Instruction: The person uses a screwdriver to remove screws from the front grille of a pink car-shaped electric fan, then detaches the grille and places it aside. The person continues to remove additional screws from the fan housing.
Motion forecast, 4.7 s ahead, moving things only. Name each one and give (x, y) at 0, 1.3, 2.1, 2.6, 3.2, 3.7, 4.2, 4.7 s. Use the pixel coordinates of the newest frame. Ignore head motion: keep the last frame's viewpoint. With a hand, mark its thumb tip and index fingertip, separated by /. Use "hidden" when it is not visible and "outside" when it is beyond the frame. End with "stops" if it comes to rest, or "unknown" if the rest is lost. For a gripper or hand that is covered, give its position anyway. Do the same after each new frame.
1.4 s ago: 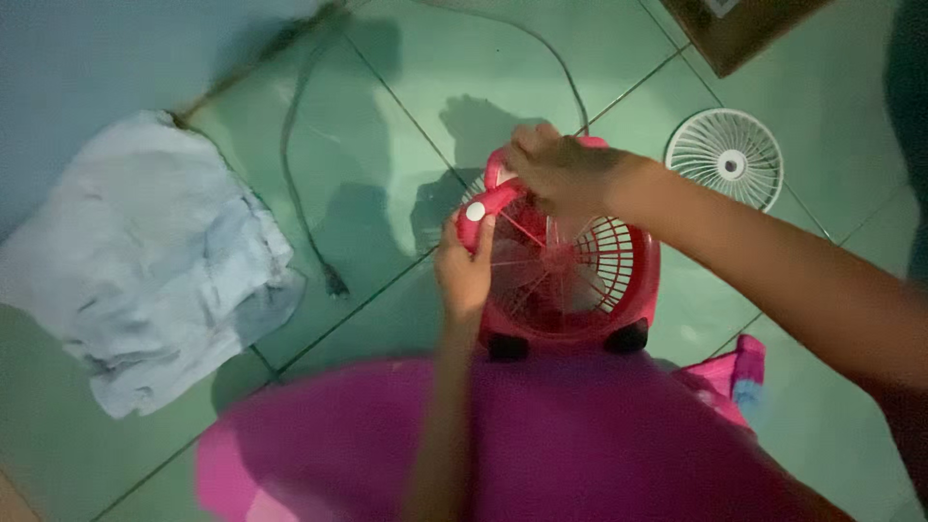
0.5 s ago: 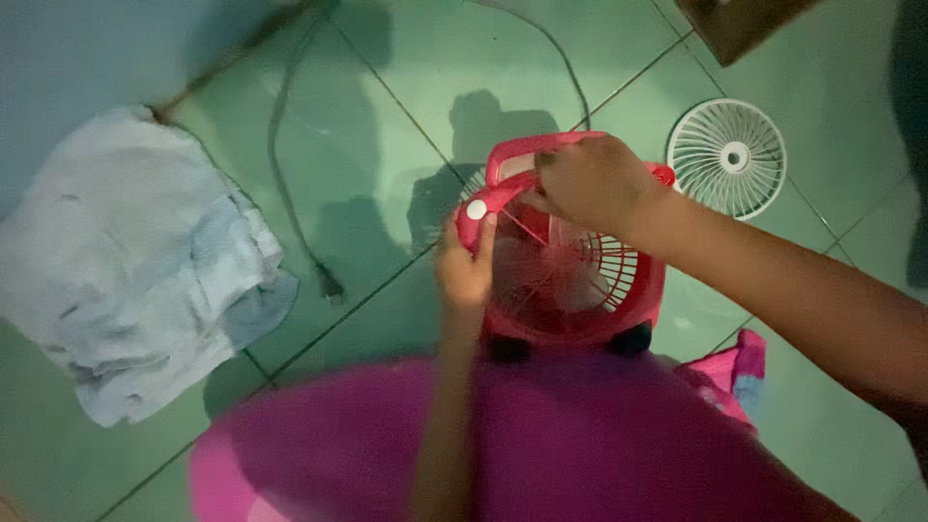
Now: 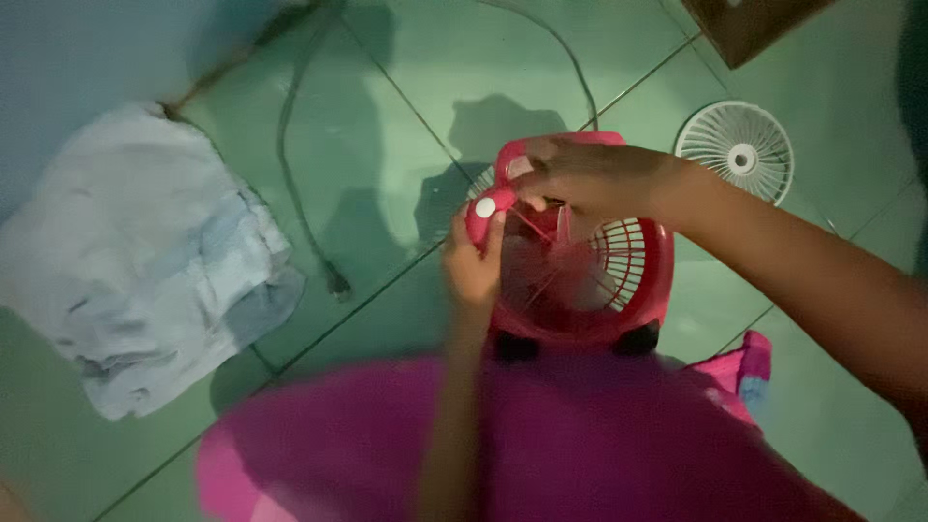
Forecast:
right hand: (564, 220)/(531, 204) (540, 204)/(564, 151) (553, 206)/(532, 162) (535, 197)/(538, 141) (530, 203)/(542, 158) (541, 212)/(531, 178) (548, 209)/(536, 163) (534, 196)/(568, 171)

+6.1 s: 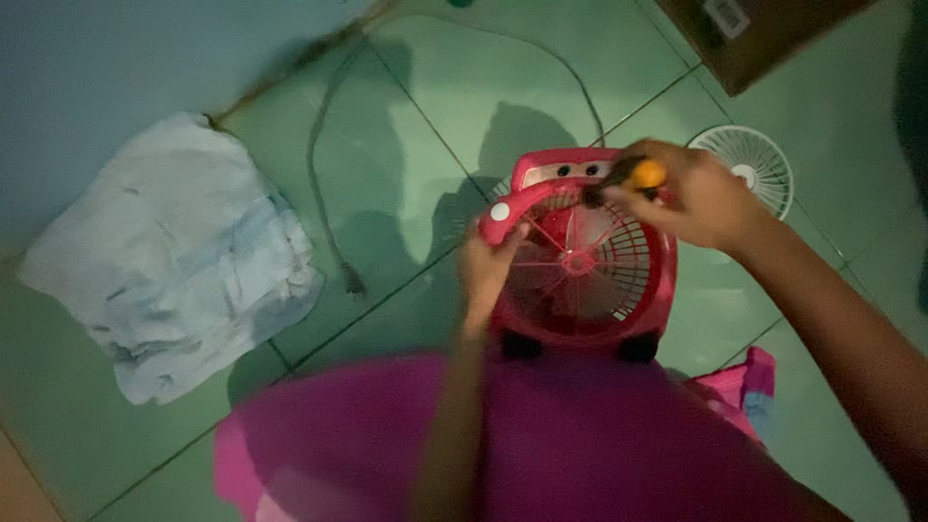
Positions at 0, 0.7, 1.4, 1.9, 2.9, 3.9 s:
pink car-shaped electric fan: (579, 260) (527, 190) (599, 242) (579, 247) (575, 249) (578, 148)
black and orange screwdriver: (619, 181) (801, 260) (758, 321) (716, 312) (772, 235) (707, 293)
left hand: (527, 227)/(497, 218) (523, 228)/(497, 190) (629, 319)/(635, 287) (626, 323)/(633, 310) (601, 304)/(617, 263) (598, 200)/(629, 144)
right hand: (615, 198)/(624, 166) (863, 259)/(830, 263) (770, 219)/(736, 255) (692, 243)/(687, 259) (784, 207)/(763, 218) (693, 289)/(687, 284)

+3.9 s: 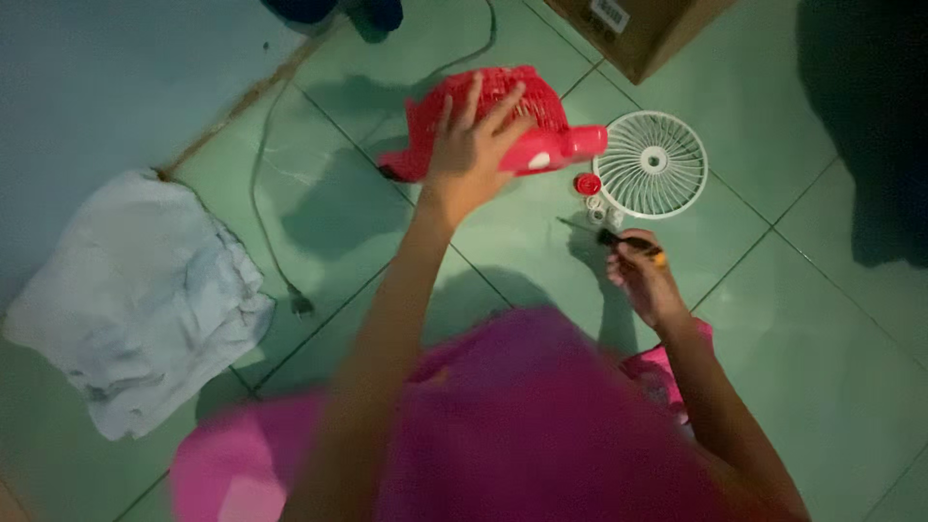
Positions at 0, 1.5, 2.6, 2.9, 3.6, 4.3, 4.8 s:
pink car-shaped electric fan: (487, 128) (492, 143) (487, 149) (493, 150) (494, 170) (464, 196) (452, 181)
black and orange screwdriver: (624, 242) (586, 225) stops
left hand: (516, 173)/(529, 117) (520, 169)/(543, 139) (523, 184)/(537, 155) (519, 180)/(538, 157) (556, 225)/(546, 191) (474, 268)/(475, 258) (497, 274)/(495, 272)
right hand: (625, 249)/(620, 246) (469, 319)/(481, 304) (520, 308)/(513, 277) (482, 320)/(470, 292) (487, 320)/(477, 309) (542, 306)/(535, 295) (565, 262)/(565, 248)

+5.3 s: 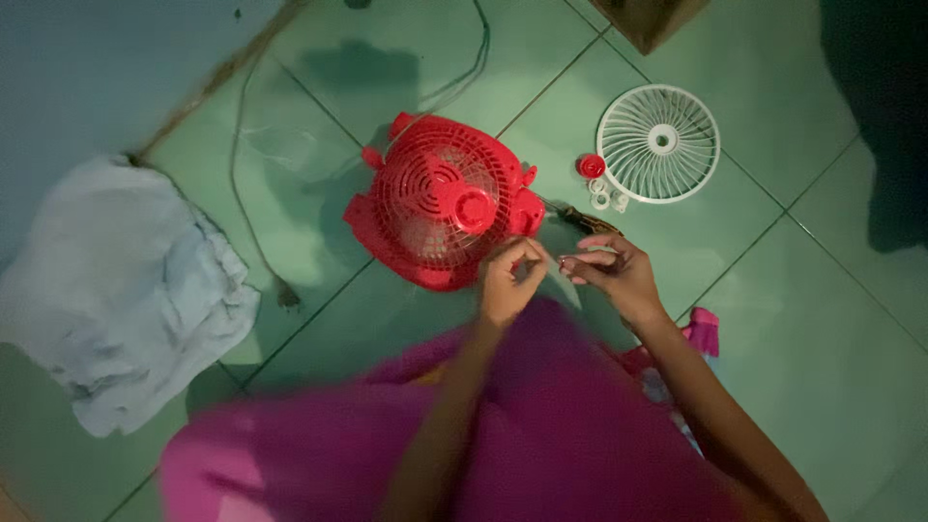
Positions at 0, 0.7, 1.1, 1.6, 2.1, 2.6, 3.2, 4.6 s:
black and orange screwdriver: (580, 219) (580, 219) (568, 218) (600, 275) (599, 284) (596, 281) stops
small metal screw: (560, 264) (569, 259) hidden hidden hidden (538, 227) (535, 229) (535, 220)
left hand: (543, 260)/(539, 260) (551, 263)/(552, 253) (511, 244)/(511, 232) (519, 226)/(528, 212) (523, 225)/(532, 207) (521, 229)/(529, 213) (521, 231)/(531, 221) (527, 218)/(526, 204)
right hand: (575, 264)/(579, 245) (586, 257)/(589, 247) (576, 231)/(591, 208) (578, 294)/(588, 281) (565, 293)/(593, 293) (584, 287)/(592, 280) (585, 287)/(595, 280) (583, 275)/(598, 275)

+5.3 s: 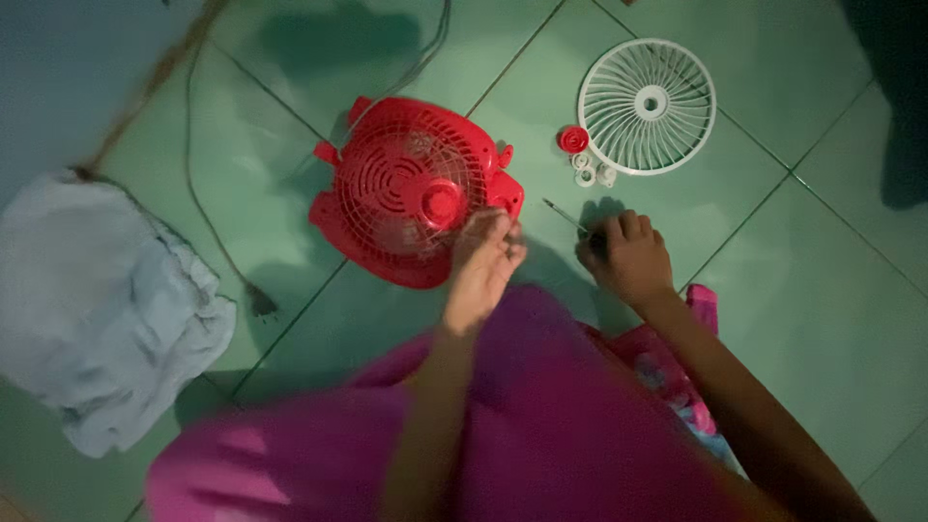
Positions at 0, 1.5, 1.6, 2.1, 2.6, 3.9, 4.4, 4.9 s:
pink car-shaped electric fan: (413, 190) (413, 190) (413, 190) (413, 190) (403, 183) (384, 227) stops
black and orange screwdriver: (593, 238) (616, 207) (616, 207) (616, 207) (619, 204) (544, 204) (526, 209) (511, 217)
left hand: (498, 225)/(501, 215) (540, 211)/(539, 191) (522, 205)/(523, 190) (515, 198)/(515, 189) (475, 181)/(477, 154) (458, 217)/(456, 208) (460, 210)/(460, 204) (470, 215)/(468, 200)
right hand: (581, 253)/(602, 227) (607, 164)/(595, 155) (601, 145)/(600, 136) (580, 147)/(583, 136) (629, 227)/(639, 185) (530, 218)/(551, 194) (509, 217)/(540, 213) (517, 230)/(505, 213)

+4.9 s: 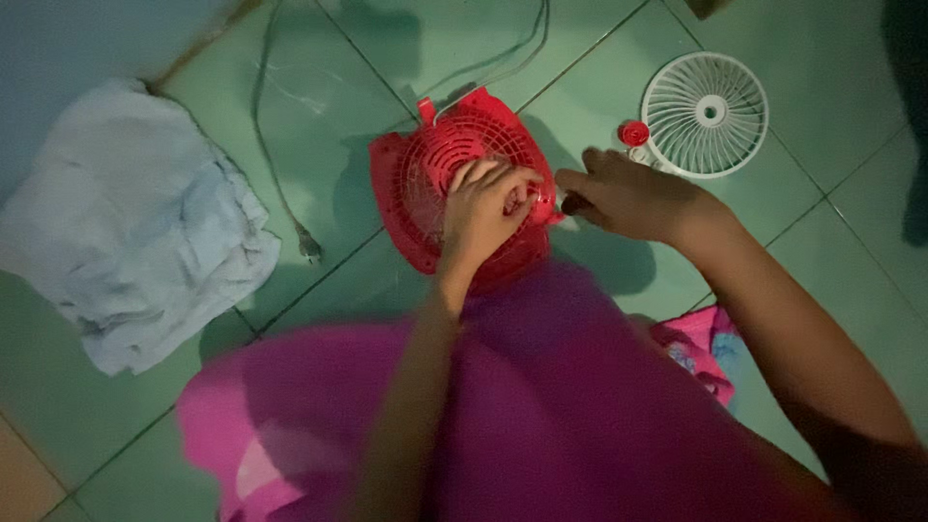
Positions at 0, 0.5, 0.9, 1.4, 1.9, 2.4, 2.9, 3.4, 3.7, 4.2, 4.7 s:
black and orange screwdriver: (574, 203) (585, 198) (572, 196) (566, 200) (579, 186) (596, 188) (582, 191) (582, 201) (571, 205) stops
left hand: (533, 196)/(535, 181) (535, 193)/(533, 185) (533, 193)/(526, 184) (530, 198)/(524, 184) (533, 193)/(531, 180) (547, 253)/(535, 251) (542, 245)/(534, 210) (542, 227)/(536, 210) (541, 228)/(535, 211) (544, 228)/(534, 207) (546, 232)/(540, 216)
right hand: (580, 216)/(568, 199) (570, 180)/(609, 163) (570, 204)/(570, 186) (554, 208)/(575, 181) (558, 174)/(569, 171) (603, 189)/(589, 181) (583, 202)/(592, 169) (562, 208)/(570, 192) (557, 219)/(583, 185) (547, 203)/(558, 182) (545, 212)/(553, 197)

